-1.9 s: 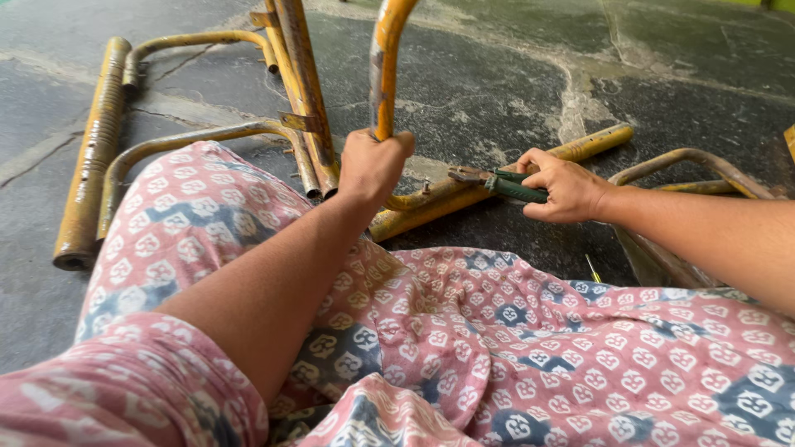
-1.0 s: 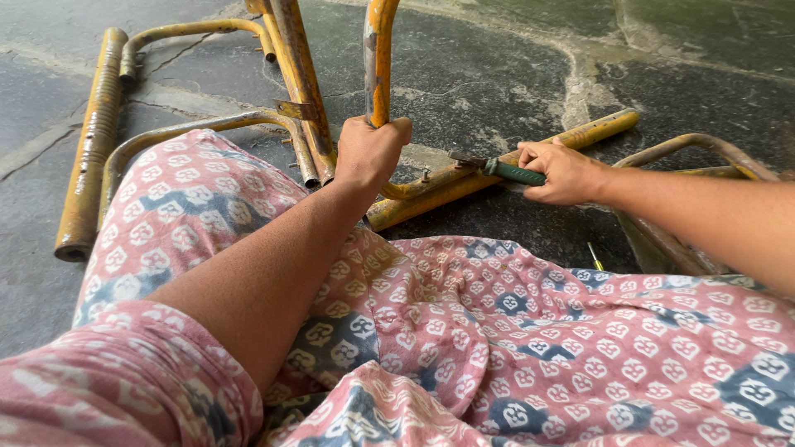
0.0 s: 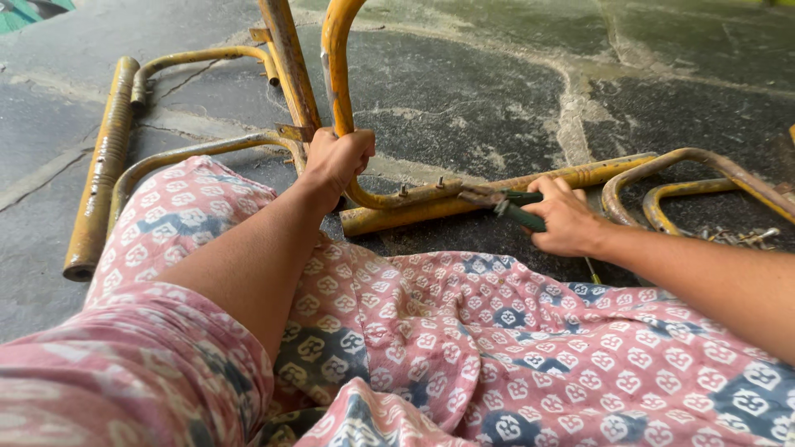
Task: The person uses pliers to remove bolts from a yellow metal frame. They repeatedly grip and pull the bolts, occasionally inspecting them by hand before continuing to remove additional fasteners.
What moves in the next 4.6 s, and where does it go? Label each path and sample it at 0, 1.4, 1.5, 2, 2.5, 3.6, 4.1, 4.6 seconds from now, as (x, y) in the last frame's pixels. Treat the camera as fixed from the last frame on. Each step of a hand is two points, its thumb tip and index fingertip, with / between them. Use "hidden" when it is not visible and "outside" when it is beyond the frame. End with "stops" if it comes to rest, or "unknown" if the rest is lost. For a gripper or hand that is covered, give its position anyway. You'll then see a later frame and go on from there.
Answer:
green-handled pliers: (508, 205) (487, 191) (486, 189) (489, 187) (487, 188) (487, 206) (496, 243) (494, 251)
left hand: (368, 143)/(362, 157) (373, 147)/(367, 160) (373, 147)/(367, 159) (375, 149)/(367, 161) (376, 148)/(367, 161) (380, 153)/(371, 168) stops
right hand: (530, 233)/(519, 222) (528, 217)/(493, 202) (523, 213)/(494, 200) (525, 212)/(498, 158) (531, 204)/(492, 167) (526, 240)/(514, 193) (519, 272)/(511, 246) (516, 286)/(504, 253)

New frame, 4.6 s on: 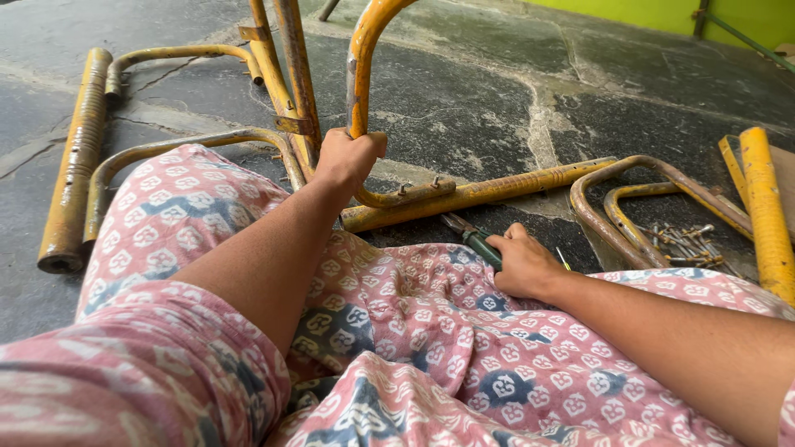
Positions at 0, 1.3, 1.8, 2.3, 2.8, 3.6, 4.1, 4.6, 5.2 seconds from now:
green-handled pliers: (478, 242) (479, 209) (470, 229) (450, 264) (447, 263) (443, 253) (477, 210) (477, 196) (478, 195)
right hand: (498, 274)/(487, 244) (487, 243)/(506, 252) (493, 252)/(496, 251) (471, 263)/(475, 263) (456, 298)/(483, 286) (446, 279)/(462, 274) (485, 239)/(500, 234) (482, 230)/(506, 217) (502, 226)/(499, 207)

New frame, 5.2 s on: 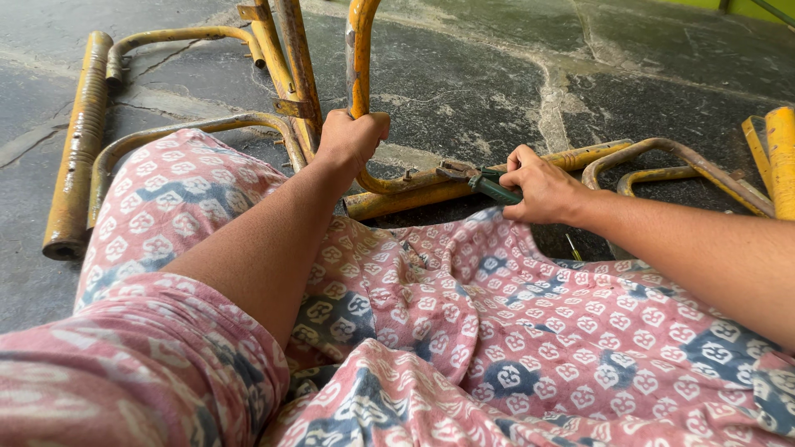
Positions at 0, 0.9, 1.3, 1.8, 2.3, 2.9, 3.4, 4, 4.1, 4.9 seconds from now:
green-handled pliers: (484, 181) (484, 179) (472, 193) (447, 204) (486, 220) (505, 166) (498, 161) stops
right hand: (508, 213)/(506, 193) (514, 209)/(497, 170) (495, 226)/(498, 193) (424, 238)/(478, 211) (499, 253)/(505, 211) (537, 186)/(504, 151) (523, 179)/(487, 145) (513, 170)/(485, 144) (513, 175)/(487, 145) (517, 167)/(480, 143)

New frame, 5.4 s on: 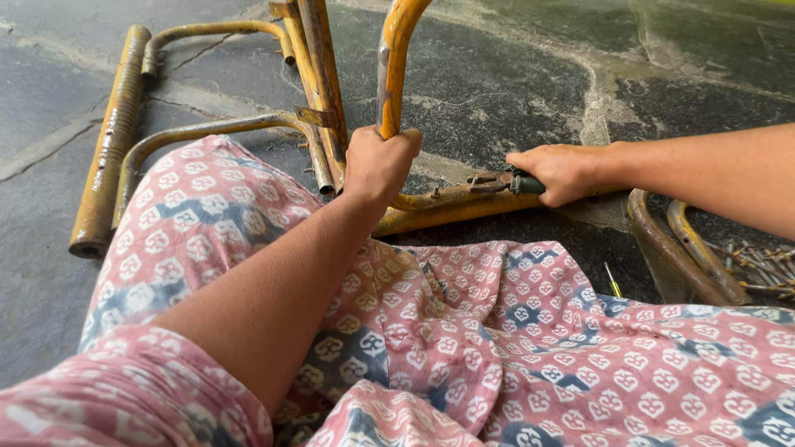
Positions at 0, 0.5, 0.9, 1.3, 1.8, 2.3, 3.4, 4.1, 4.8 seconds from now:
green-handled pliers: (520, 183) (511, 203) (516, 230) (528, 262) (538, 262) (513, 258) (598, 171) (604, 168) (588, 202)
left hand: (409, 140)/(403, 156) (406, 137)/(400, 154) (406, 146)/(398, 162) (408, 148)/(400, 162) stops
right hand: (543, 194)/(522, 174) (526, 233)/(531, 200) (521, 248)/(542, 217) (539, 256)/(550, 265) (545, 254)/(550, 266) (515, 270)/(530, 280) (581, 189)/(584, 197) (583, 214)/(569, 182) (571, 243)/(561, 211)

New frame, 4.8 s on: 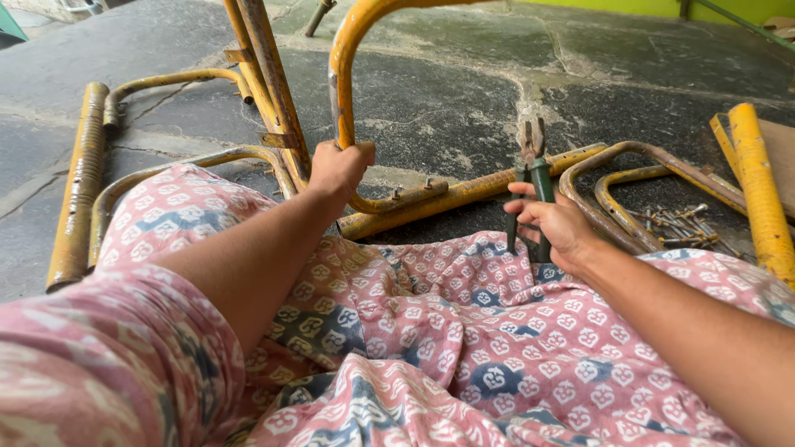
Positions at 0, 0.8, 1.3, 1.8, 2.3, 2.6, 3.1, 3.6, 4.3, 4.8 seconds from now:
green-handled pliers: (533, 180) (526, 179) (489, 190) (469, 190) (467, 182) (467, 178) (464, 182) (466, 178) (467, 183) (468, 190)
right hand: (525, 218)/(512, 191) (521, 208)/(509, 194) (492, 220)/(482, 221) (497, 210)/(489, 209) (502, 194)/(475, 185) (503, 186)/(469, 172) (500, 194)/(476, 180) (501, 190)/(466, 161) (503, 198)/(478, 180) (495, 214)/(473, 189)

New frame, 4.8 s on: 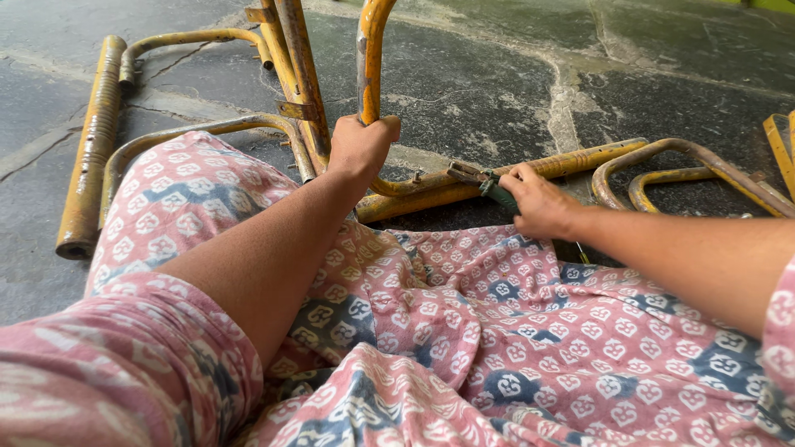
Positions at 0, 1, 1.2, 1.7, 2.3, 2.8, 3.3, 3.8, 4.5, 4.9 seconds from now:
green-handled pliers: (494, 186) (498, 179) (499, 178) (498, 178) (499, 196) (469, 260) (503, 230) (498, 251) stops
right hand: (520, 214)/(499, 185) (530, 199)/(500, 158) (533, 201)/(502, 159) (527, 200)/(503, 169) (526, 220)/(519, 191) (503, 273)/(491, 246) (503, 239)/(515, 211) (456, 186)/(471, 175) (448, 178)/(460, 173) (499, 181)/(512, 174)

